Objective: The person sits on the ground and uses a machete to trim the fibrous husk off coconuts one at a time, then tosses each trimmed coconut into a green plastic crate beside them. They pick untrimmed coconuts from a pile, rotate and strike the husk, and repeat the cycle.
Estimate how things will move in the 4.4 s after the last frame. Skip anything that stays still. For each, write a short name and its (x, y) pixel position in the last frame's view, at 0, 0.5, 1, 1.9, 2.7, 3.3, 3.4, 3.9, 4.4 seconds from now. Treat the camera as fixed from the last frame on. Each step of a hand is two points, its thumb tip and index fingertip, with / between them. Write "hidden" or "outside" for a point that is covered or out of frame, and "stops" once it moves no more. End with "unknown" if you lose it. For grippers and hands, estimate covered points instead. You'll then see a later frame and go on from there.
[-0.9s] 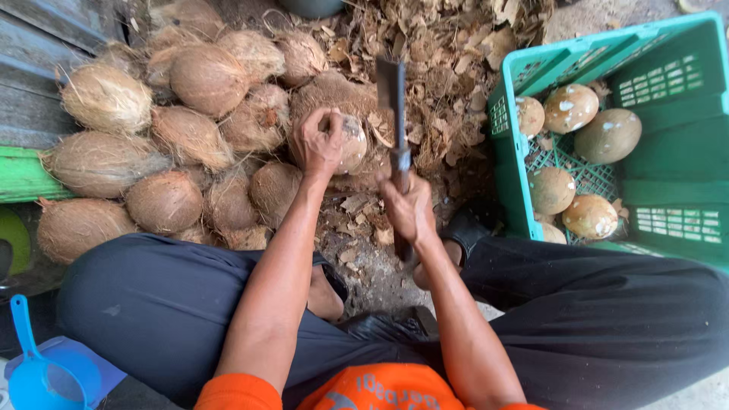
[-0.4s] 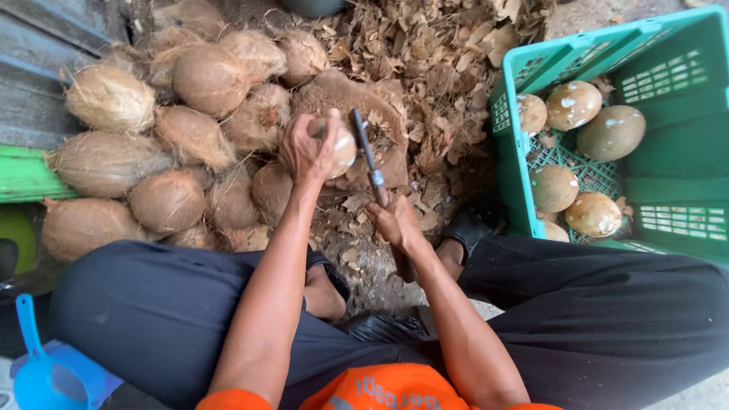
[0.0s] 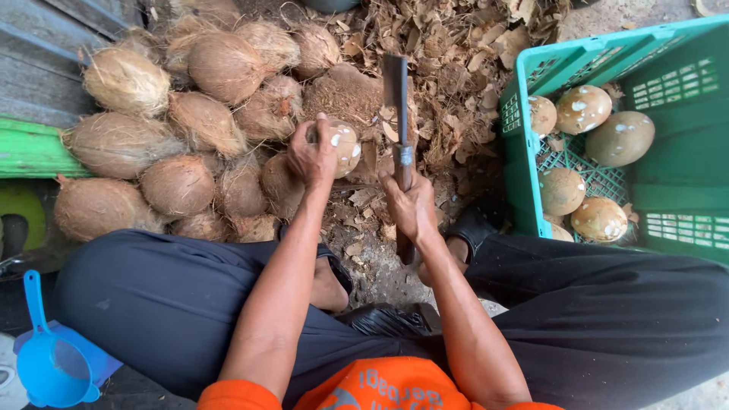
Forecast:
machete with wooden handle: (403, 156) (401, 154) (406, 155) (382, 173) (398, 166) (383, 177) (389, 178) (377, 184) (425, 150)
left hand: (324, 116)/(325, 131) (336, 115)/(334, 133) (327, 115)/(328, 134) (322, 105)/(329, 117) (330, 116)/(335, 118) (321, 116)/(330, 126) (320, 116)/(327, 119) (341, 119)/(301, 107) (330, 118)/(319, 126)
right hand: (379, 177)/(390, 196) (386, 178)/(393, 194) (389, 176)/(398, 193) (366, 189)/(381, 206) (383, 185)/(390, 198) (374, 198)/(378, 214) (375, 191)/(381, 207) (361, 201)/(371, 213) (408, 170)/(412, 181)

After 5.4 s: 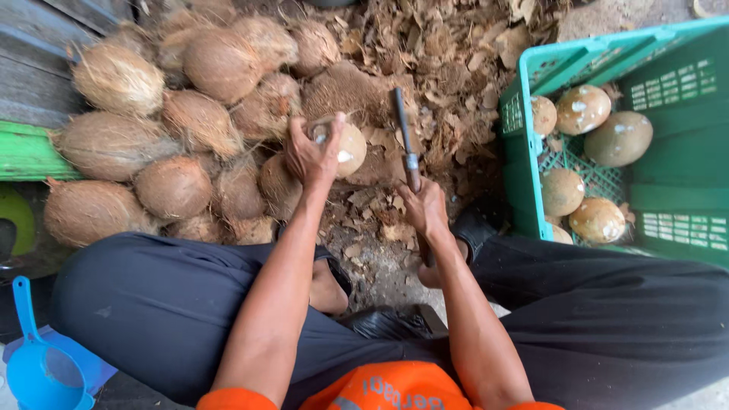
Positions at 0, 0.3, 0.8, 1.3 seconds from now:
machete with wooden handle: (411, 166) (404, 165) (425, 152) (399, 163)
left hand: (344, 119)/(315, 126) (353, 137)/(304, 119) (332, 112)/(327, 116) (332, 112)/(335, 119)
right hand: (399, 184)/(408, 200) (390, 185)/(393, 191) (408, 166)/(416, 176) (383, 182)/(387, 188)

